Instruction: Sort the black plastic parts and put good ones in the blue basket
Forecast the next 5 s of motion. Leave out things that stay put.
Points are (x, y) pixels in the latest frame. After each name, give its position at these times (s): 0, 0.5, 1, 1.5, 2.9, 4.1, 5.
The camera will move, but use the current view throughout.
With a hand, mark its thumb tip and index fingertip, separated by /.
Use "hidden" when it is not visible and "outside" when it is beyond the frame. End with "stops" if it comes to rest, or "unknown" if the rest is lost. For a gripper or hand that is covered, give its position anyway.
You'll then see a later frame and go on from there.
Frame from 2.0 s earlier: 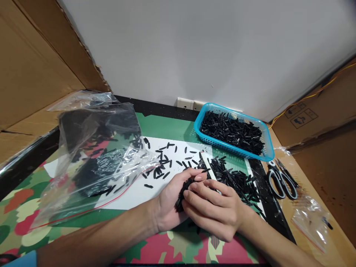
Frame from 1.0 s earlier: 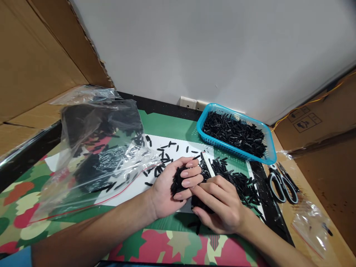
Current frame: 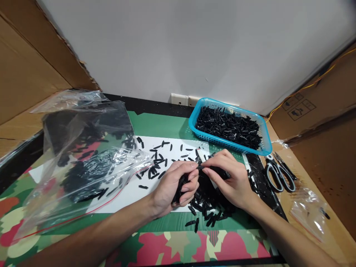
handful of black plastic parts: (180, 188) (178, 183) (178, 184) (178, 186) (183, 191) (186, 186) (188, 187)
left hand: (198, 163)/(190, 179) (194, 162)/(189, 177) (195, 167)/(189, 177) (196, 168)/(189, 177) (199, 161)/(201, 175) (200, 160)/(194, 180) (200, 160)/(194, 180)
right hand: (206, 168)/(202, 169) (206, 165)/(201, 162) (204, 170)/(200, 171) (204, 171)/(200, 172) (194, 189)/(189, 187) (202, 168)/(200, 166) (208, 168)/(204, 168)

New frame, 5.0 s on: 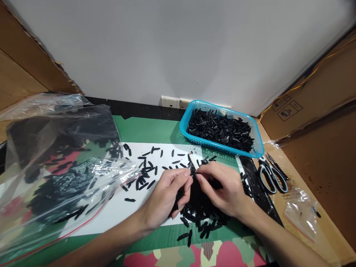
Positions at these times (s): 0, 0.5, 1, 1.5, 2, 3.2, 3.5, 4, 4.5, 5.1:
handful of black plastic parts: (179, 199) (172, 192) (178, 198) (176, 201) (177, 202) (173, 195) (173, 192) (176, 191) (174, 199) (177, 198)
left hand: (191, 168)/(186, 190) (182, 161)/(184, 184) (190, 166)/(189, 188) (192, 170)/(190, 189) (193, 173)/(188, 188) (181, 162)/(188, 173) (179, 160)/(186, 166) (185, 162)/(186, 170) (188, 166)/(189, 186) (194, 177)/(190, 191)
right hand: (200, 176)/(196, 176) (206, 170)/(196, 170) (187, 196)/(182, 199) (204, 175)/(199, 177) (201, 175)/(196, 176) (227, 143)/(226, 143) (204, 170)/(198, 164) (186, 199)/(174, 204) (201, 176)/(198, 176) (194, 177)/(195, 177)

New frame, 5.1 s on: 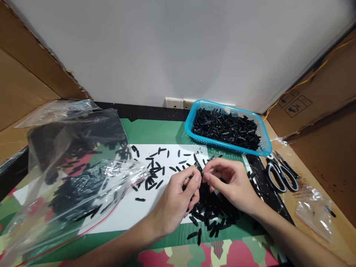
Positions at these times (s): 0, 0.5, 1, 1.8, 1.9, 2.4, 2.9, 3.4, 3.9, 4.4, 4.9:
handful of black plastic parts: (186, 197) (187, 198) (188, 200) (189, 194) (189, 194) (187, 199) (187, 193) (188, 190) (188, 194) (190, 195) (186, 195)
left hand: (202, 176)/(198, 190) (199, 173)/(197, 190) (197, 172)/(196, 191) (194, 169)/(198, 183) (196, 170)/(198, 187) (202, 170)/(200, 189) (204, 174)/(198, 189) (207, 181)/(200, 193) (199, 169)/(195, 187) (200, 172)/(195, 190) (202, 175)/(200, 189)
right hand: (202, 176)/(204, 177) (205, 172)/(201, 175) (210, 180)/(206, 182) (191, 209)/(185, 209) (193, 207)/(186, 210) (209, 172)/(210, 178) (205, 176)/(207, 182) (205, 175)/(208, 184) (203, 174)/(203, 179) (206, 172)/(208, 182) (214, 168)/(216, 179)

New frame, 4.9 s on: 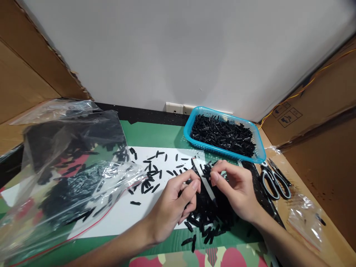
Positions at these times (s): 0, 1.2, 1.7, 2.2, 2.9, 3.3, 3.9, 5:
left hand: (200, 179)/(197, 194) (193, 170)/(194, 191) (194, 172)/(193, 192) (195, 171)/(193, 191) (197, 173)/(192, 194) (198, 175)/(191, 195) (199, 176)/(189, 197) (194, 172)/(194, 197)
right hand: (211, 173)/(213, 183) (195, 201)/(189, 204) (199, 197)/(191, 205) (199, 197)/(191, 198) (205, 178)/(203, 182) (205, 176)/(204, 182) (204, 177)/(204, 186) (215, 170)/(210, 167)

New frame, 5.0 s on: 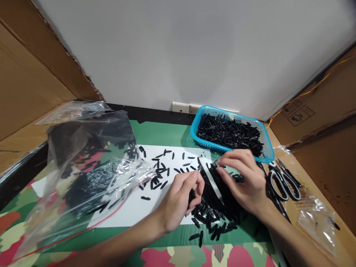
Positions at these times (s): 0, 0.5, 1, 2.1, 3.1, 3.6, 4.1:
left hand: (201, 170)/(201, 193) (202, 171)/(202, 193) (203, 175)/(199, 190) (203, 173)/(197, 189) (204, 174)/(198, 189) (207, 178)/(206, 190) (205, 175)/(203, 189)
right hand: (221, 168)/(217, 165) (201, 196)/(196, 196) (210, 175)/(208, 177) (210, 177)/(208, 182) (210, 180)/(206, 177) (205, 183)/(208, 183) (208, 178)/(208, 184)

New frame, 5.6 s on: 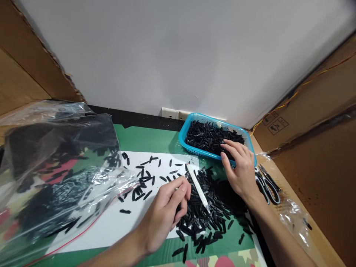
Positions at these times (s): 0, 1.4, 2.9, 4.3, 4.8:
left hand: (189, 182)/(187, 201) (191, 183)/(189, 203) (193, 185)/(189, 204) (191, 185)/(181, 208) (190, 185)/(180, 209)
right hand: (223, 154)/(220, 147) (214, 159)/(213, 149) (210, 185)/(195, 184) (198, 187)/(206, 159) (199, 188)/(205, 158)

